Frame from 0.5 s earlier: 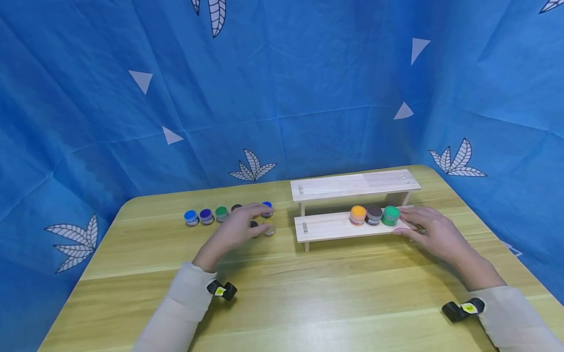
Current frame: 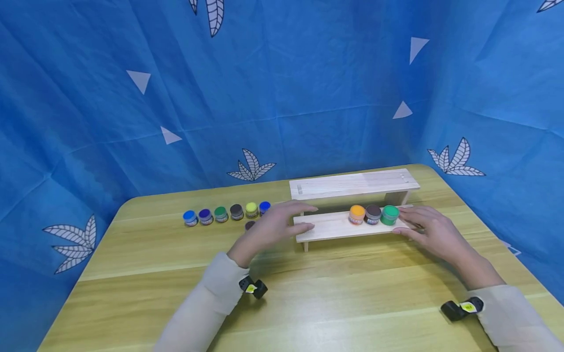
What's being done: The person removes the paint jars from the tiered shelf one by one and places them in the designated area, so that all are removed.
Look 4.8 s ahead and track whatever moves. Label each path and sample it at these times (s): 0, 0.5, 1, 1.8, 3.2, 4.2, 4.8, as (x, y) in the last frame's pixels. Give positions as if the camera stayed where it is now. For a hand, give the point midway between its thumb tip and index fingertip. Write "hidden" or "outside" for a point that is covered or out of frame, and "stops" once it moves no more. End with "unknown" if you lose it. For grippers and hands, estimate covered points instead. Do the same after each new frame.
paint jar with orange lid: (357, 214) (357, 214) (357, 213) (354, 218) (299, 218) (259, 219) (241, 219)
left hand: (317, 217) (345, 212) (360, 211) (360, 218) (307, 218) (268, 217) (251, 217)

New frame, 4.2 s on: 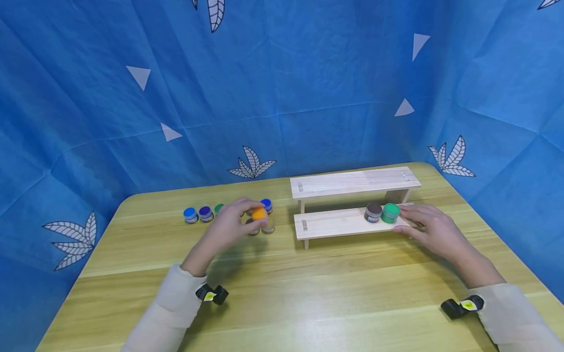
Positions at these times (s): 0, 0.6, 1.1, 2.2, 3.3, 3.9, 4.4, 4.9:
paint jar with orange lid: (260, 216) (242, 217) (236, 220) (234, 227) stops
left hand: (268, 215) (251, 215) (244, 217) (243, 224) (247, 219) (279, 215) (315, 214) (344, 210)

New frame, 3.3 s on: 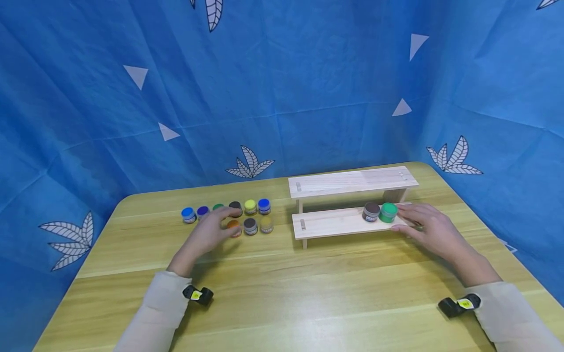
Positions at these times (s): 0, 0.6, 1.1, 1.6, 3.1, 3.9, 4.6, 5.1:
paint jar with brown lid: (371, 212) (371, 212) (371, 212) (371, 212) (372, 212) (361, 215) (338, 216) (316, 218)
left hand: (245, 219) (278, 215) (313, 214) (342, 210) (381, 212) (370, 215) (346, 215) (325, 217)

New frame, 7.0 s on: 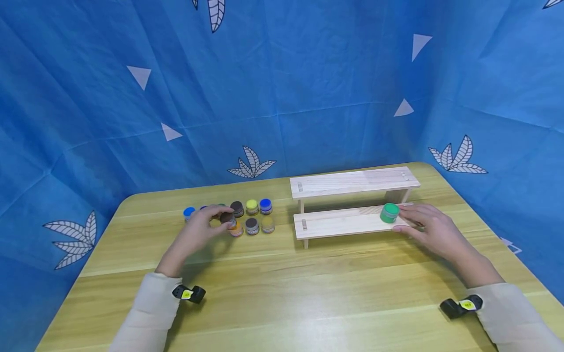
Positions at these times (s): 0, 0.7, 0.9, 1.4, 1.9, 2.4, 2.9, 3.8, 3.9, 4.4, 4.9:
paint jar with brown lid: (227, 220) (216, 225) stops
left hand: (236, 217) (225, 222) (225, 224) (226, 224) (234, 216) (266, 214) (301, 212) (357, 208) (362, 209) (382, 208) (394, 208)

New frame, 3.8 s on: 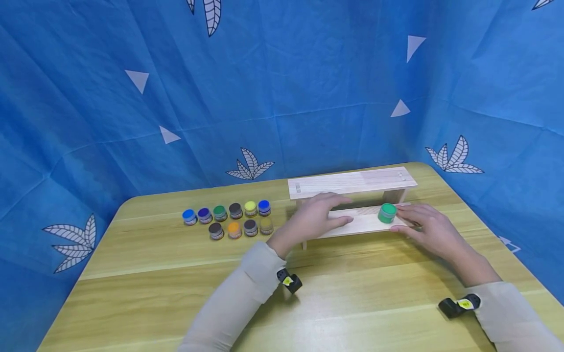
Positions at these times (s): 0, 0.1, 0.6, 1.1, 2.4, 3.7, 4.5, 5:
paint jar with bright green lid: (387, 213) (387, 213) (387, 213) (388, 213) (381, 216) (330, 219) (284, 220) (257, 220)
left hand: (354, 209) (359, 209) (379, 208) (391, 208) (391, 216) (339, 218) (293, 219) (265, 217)

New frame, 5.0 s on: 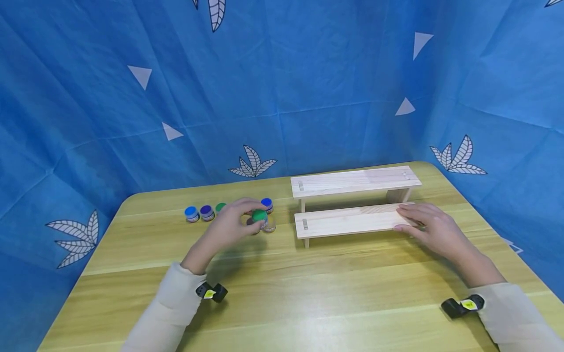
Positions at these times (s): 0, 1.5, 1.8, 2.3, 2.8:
paint jar with bright green lid: (260, 218) (197, 222) (197, 225) (201, 231) (202, 230)
left hand: (268, 216) (204, 217) (203, 221) (207, 226) (209, 224)

